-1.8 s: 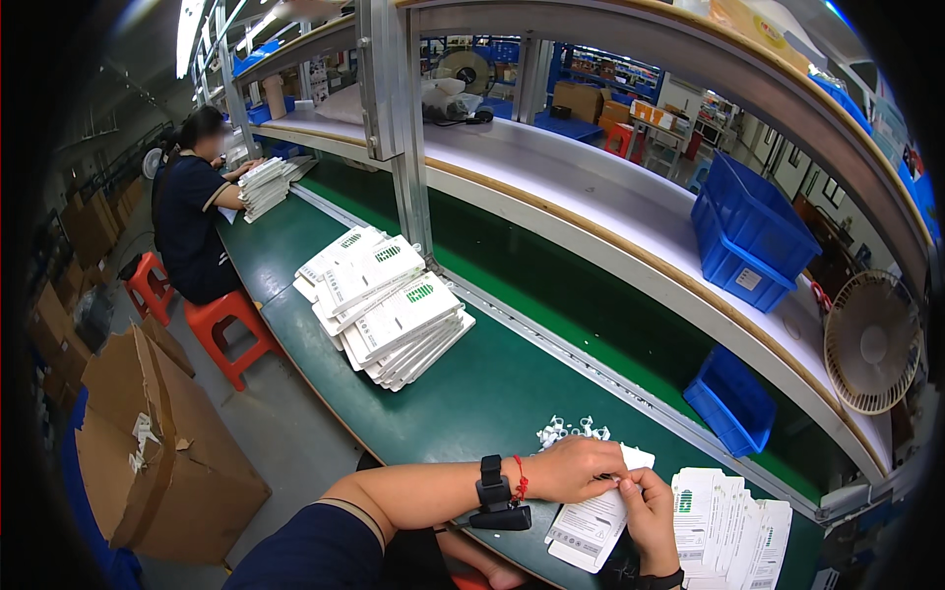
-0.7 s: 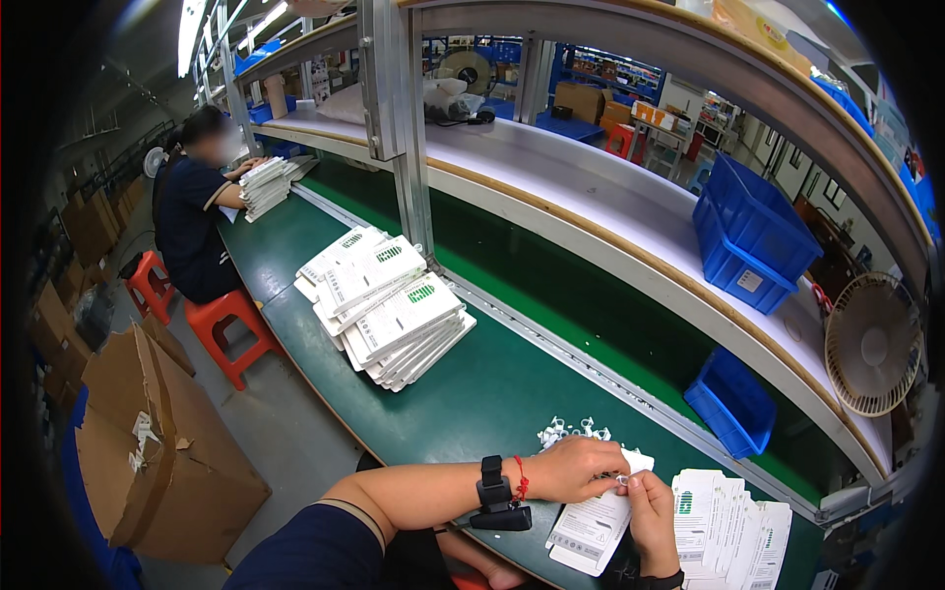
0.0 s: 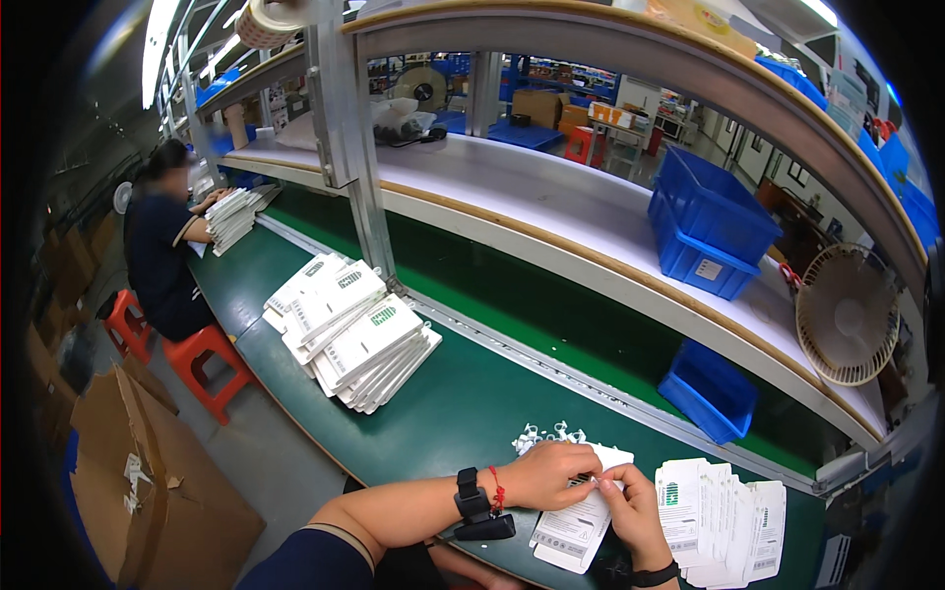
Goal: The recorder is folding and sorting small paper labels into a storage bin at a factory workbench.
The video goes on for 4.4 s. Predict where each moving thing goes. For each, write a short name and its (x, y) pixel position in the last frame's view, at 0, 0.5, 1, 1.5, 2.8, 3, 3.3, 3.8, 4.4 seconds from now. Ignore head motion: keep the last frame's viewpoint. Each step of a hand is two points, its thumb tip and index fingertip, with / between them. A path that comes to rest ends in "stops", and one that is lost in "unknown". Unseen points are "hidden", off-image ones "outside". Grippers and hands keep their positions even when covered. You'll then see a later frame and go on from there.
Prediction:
small white plastic hook: (596, 481) (595, 483) (596, 481) (597, 477) (605, 477) (604, 478) (596, 478) (593, 477) (585, 393)
left hand: (591, 488)/(596, 478) (592, 493)/(594, 482) (593, 490)/(587, 481) (589, 483)/(599, 475) (591, 485)/(596, 478) (592, 486)/(597, 478) (588, 485)/(595, 477) (586, 484)/(593, 476) (590, 407)/(594, 375)
right hand: (602, 480)/(601, 482) (602, 481)/(598, 490) (600, 482)/(595, 489) (593, 484)/(594, 482) (599, 483)/(600, 478) (602, 483)/(601, 482) (600, 481)/(600, 478) (596, 482)/(597, 478) (664, 450)/(671, 436)

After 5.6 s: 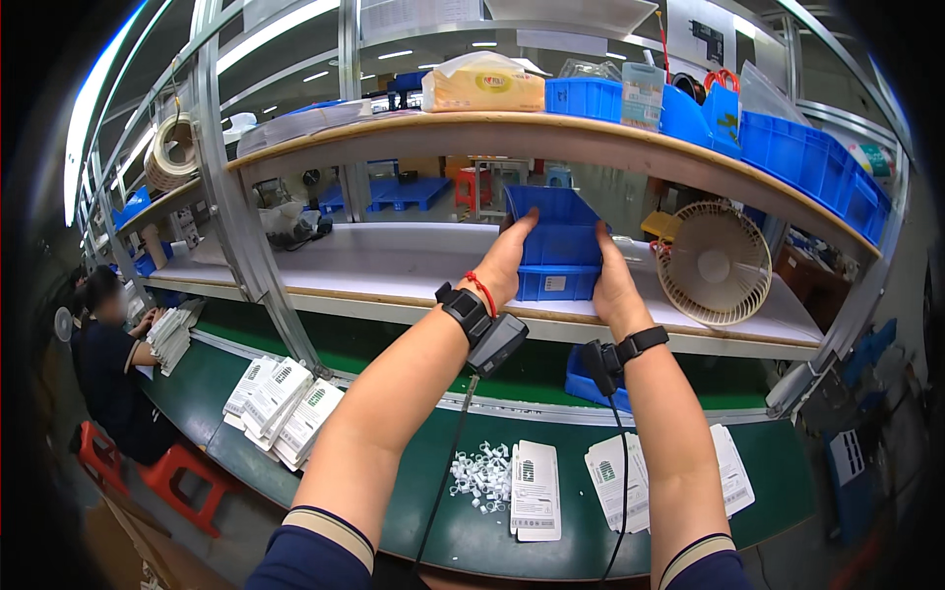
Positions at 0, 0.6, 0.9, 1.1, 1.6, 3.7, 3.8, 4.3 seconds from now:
empty blue plastic bin: (558, 229) (493, 346) (464, 416) (484, 406) (526, 362) stops
blue plastic bin with white sticker: (557, 280) (495, 435) (470, 489) (484, 466) (524, 394) stops
left hand: (533, 206)/(553, 217) (450, 397)/(439, 339) (430, 451)/(421, 410) (454, 415)/(454, 393) (502, 356)/(500, 342) (521, 358)/(513, 342) stops
right hand: (601, 221)/(578, 226) (556, 400)/(546, 361) (514, 445)/(505, 421) (522, 415)/(513, 408) (550, 357)/(547, 355) (516, 415)/(532, 359) (516, 413)/(534, 358) (520, 411)/(541, 355)

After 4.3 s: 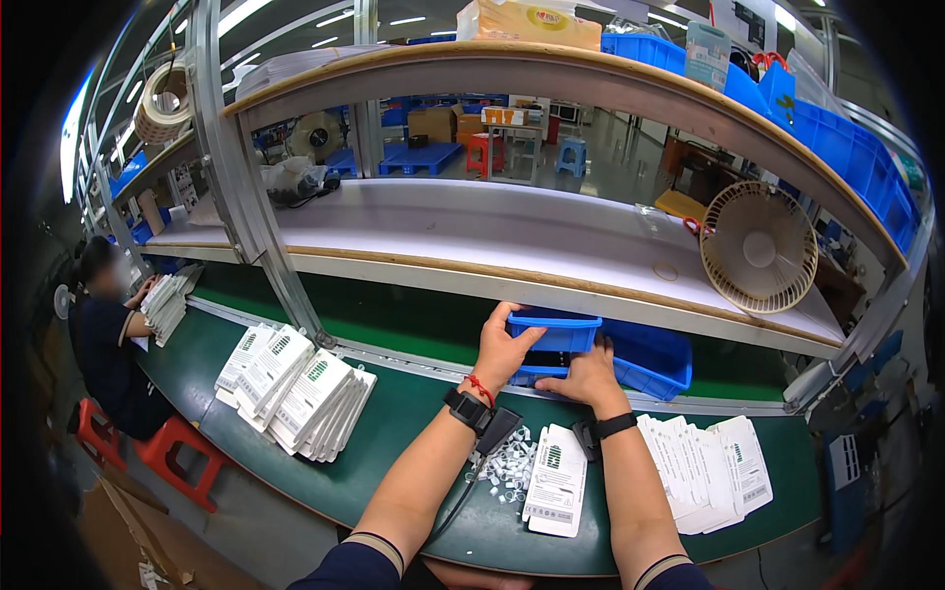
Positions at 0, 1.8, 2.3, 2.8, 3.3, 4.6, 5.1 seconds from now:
right hand: (538, 389)/(563, 329) (538, 391)/(558, 350) (541, 392)/(556, 350) (540, 392)/(557, 350) (554, 390)/(579, 338) (575, 367)/(591, 338) (575, 359)/(591, 330)

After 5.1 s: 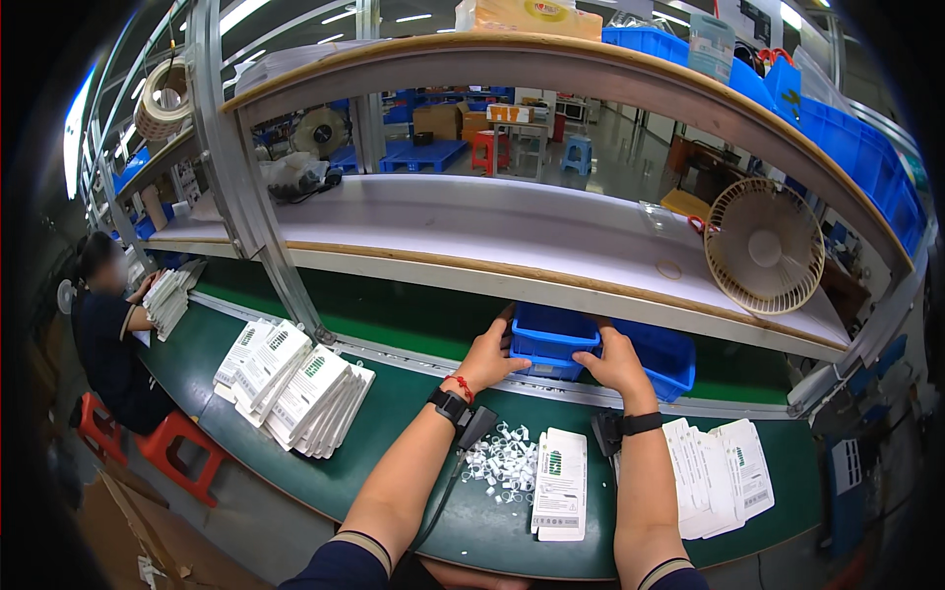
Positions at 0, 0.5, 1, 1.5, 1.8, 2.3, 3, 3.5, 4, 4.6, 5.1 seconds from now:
left hand: (528, 364)/(513, 307) (523, 361)/(512, 312) (475, 570)/(476, 569) outside outside outside outside (494, 367)/(477, 357) (528, 392)/(511, 355) (525, 394)/(512, 380) (540, 398)/(542, 381)
right hand: (577, 357)/(593, 328) (578, 363)/(594, 329) (637, 429)/(659, 423) (677, 562)/(695, 518) (685, 572)/(701, 527) (680, 585)/(699, 538) (664, 579)/(691, 535) (595, 456)/(627, 455) (552, 406)/(563, 402) (549, 414)/(563, 414) (563, 405)/(576, 391)

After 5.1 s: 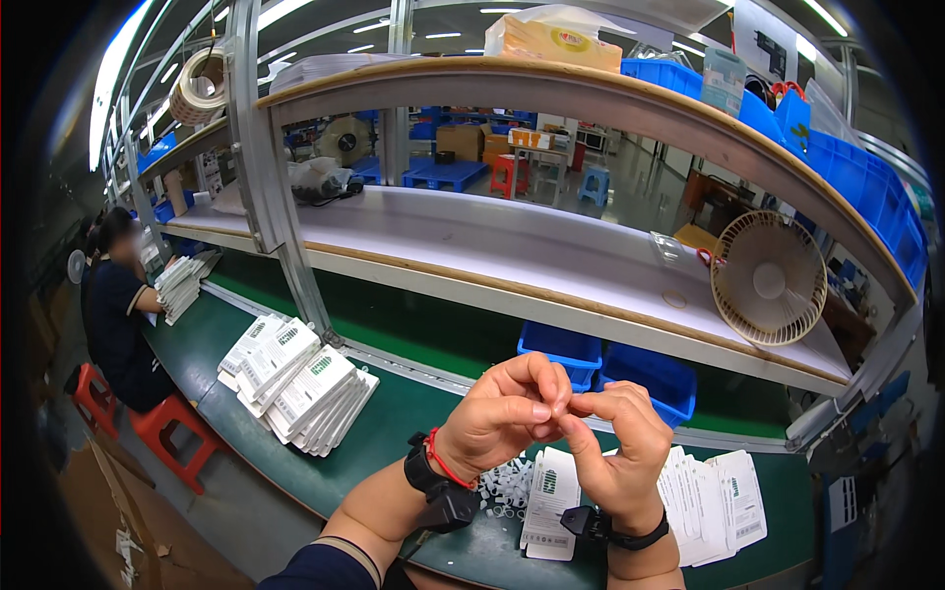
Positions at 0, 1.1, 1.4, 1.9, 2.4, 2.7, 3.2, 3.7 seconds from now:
left hand: (540, 410)/(543, 394) (576, 455)/(603, 390) (570, 446)/(602, 387) (574, 456)/(607, 398) (572, 452)/(601, 402) (574, 450)/(600, 402) (588, 462)/(612, 394) (581, 474)/(610, 392)
right hand: (562, 420)/(575, 406) (565, 391)/(570, 354) (548, 411)/(567, 350) (552, 411)/(579, 347) (558, 406)/(572, 356) (557, 409)/(574, 357) (558, 426)/(582, 351) (559, 416)/(582, 357)

